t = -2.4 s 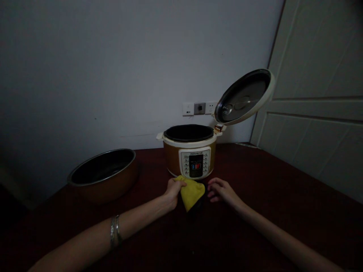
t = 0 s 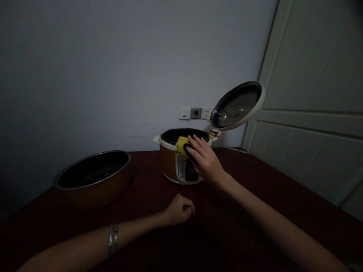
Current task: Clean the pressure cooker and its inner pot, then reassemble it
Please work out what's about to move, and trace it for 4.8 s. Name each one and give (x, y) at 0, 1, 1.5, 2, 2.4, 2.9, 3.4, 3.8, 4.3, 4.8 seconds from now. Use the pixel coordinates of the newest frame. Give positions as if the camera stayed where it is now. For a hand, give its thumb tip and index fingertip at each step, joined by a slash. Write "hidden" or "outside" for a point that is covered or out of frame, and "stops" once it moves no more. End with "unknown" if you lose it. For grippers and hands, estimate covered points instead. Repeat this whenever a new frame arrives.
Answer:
yellow and gray cleaning cloth: (185, 148) (192, 188) (171, 173) (159, 180) (165, 181) (179, 189) (205, 196) (221, 202) (225, 157) (210, 165)
left hand: (188, 211)/(195, 219) (174, 187)/(180, 189) (165, 170)/(166, 166) (160, 171)/(159, 171) (165, 173)/(164, 172) (174, 187)/(174, 182) (199, 192)/(198, 185) (215, 197)/(220, 189) (195, 147)/(196, 152) (166, 125)/(169, 131)
right hand: (192, 160)/(183, 151) (194, 199)/(182, 194) (191, 168)/(188, 160) (227, 183)/(222, 181) (228, 188)/(224, 183) (227, 192)/(224, 186) (227, 193)/(223, 188) (214, 190)/(208, 177) (224, 154)/(223, 150) (205, 164)/(202, 162)

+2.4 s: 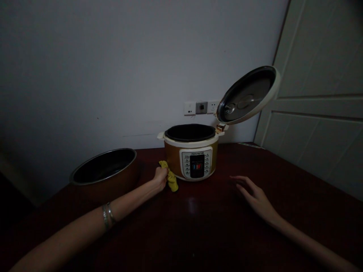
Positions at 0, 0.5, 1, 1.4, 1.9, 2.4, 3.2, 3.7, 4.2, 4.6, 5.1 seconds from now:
yellow and gray cleaning cloth: (170, 178) (184, 185) (211, 192) (228, 200) (234, 152) (215, 162) (219, 133) (234, 170) (235, 184) stops
hinged pressure cooker lid: (248, 95) (248, 95) (248, 95) (248, 95) (248, 95) (248, 95) (248, 95) (248, 95) (248, 95) (245, 96) (233, 95)
left hand: (171, 169)/(170, 168) (180, 183)/(179, 179) (205, 188)/(204, 182) (222, 194)/(227, 186) (198, 142)/(200, 148) (168, 121)/(172, 127) (157, 122)/(161, 126) (152, 125)/(155, 129) (157, 135)/(158, 135) stops
right hand: (237, 185)/(233, 179) (236, 189)/(233, 183) (235, 190)/(231, 185) (221, 187)/(215, 174) (232, 149)/(232, 145) (210, 160)/(208, 157) (225, 141)/(216, 128) (237, 171)/(228, 163) (238, 165)/(233, 163) (259, 103)/(253, 106) unknown

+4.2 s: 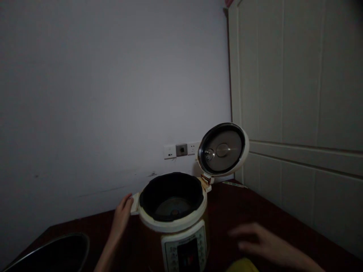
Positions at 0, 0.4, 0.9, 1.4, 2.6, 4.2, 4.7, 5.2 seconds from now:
yellow and gray cleaning cloth: (243, 266) (243, 266) (243, 266) (243, 266) (243, 266) hidden (201, 174) (206, 180)
hinged pressure cooker lid: (223, 150) (224, 149) (213, 148) (202, 147) (173, 192) stops
left hand: (131, 197)/(133, 194) (132, 199)/(135, 195) (133, 199)/(137, 195) (132, 199)/(137, 195) (133, 199)/(138, 195) (131, 191)/(133, 186) (138, 190)/(139, 187) (139, 192)/(141, 188)
right hand: (240, 243)/(231, 233) (237, 153)/(232, 154) unknown

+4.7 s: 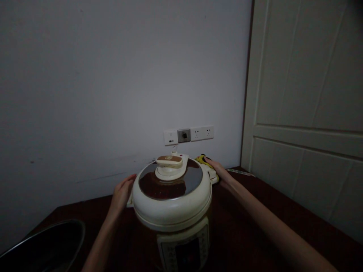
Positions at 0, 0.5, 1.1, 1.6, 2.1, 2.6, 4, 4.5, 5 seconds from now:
yellow and gray cleaning cloth: (204, 162) (210, 168) (211, 169) (202, 169) (197, 160) (202, 195) hidden (156, 191) (169, 193)
left hand: (133, 180)/(136, 176) (134, 181)/(137, 177) (134, 182)/(138, 178) (135, 180)/(138, 178) (135, 181)/(139, 177) (134, 181)/(139, 177) (118, 183)/(124, 175) (117, 183)/(125, 172) (179, 225)/(176, 191)
right hand: (203, 158)/(197, 160) (205, 161)/(203, 164) (209, 169)/(205, 164) (196, 170)/(190, 163) (186, 159)/(182, 160) (188, 211)/(181, 188) unknown

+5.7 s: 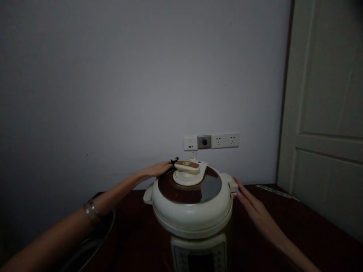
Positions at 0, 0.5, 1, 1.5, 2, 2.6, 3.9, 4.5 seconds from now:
yellow and gray cleaning cloth: (173, 162) (192, 157) (165, 169) (159, 171) (151, 178) (139, 168) (223, 148) (206, 160)
left hand: (173, 166)/(175, 162) (190, 161)/(192, 162) (159, 171)/(158, 168) (157, 181)/(161, 179) (150, 191)/(154, 189) (133, 174)/(138, 172) (162, 170)/(164, 165) (161, 173)/(163, 168)
right hand: (237, 194)/(233, 178) (235, 195)/(233, 178) (234, 196)/(234, 178) (234, 197)/(235, 179) (234, 197)/(235, 179) (240, 192)/(236, 178) (223, 149)/(219, 145) (201, 163)/(201, 169)

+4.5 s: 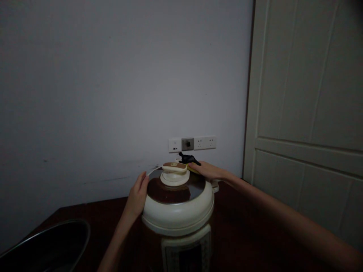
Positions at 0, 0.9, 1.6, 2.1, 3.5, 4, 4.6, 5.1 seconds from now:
yellow and gray cleaning cloth: (191, 162) (188, 157) (193, 172) (191, 175) (207, 189) (170, 165) (172, 167) (159, 168)
left hand: (147, 177)/(148, 172) (147, 177)/(149, 173) (147, 178)/(148, 174) (147, 177)/(147, 173) (144, 178)/(148, 173) (138, 176)/(143, 171) (139, 178)/(145, 183) (139, 179)/(144, 185)
right hand: (187, 165)/(186, 171) (187, 159)/(187, 164) (194, 178)/(189, 177) (183, 184)/(180, 179) (210, 181)/(199, 186) (166, 171)/(167, 170) (168, 174)/(170, 161) (152, 168)/(158, 171)

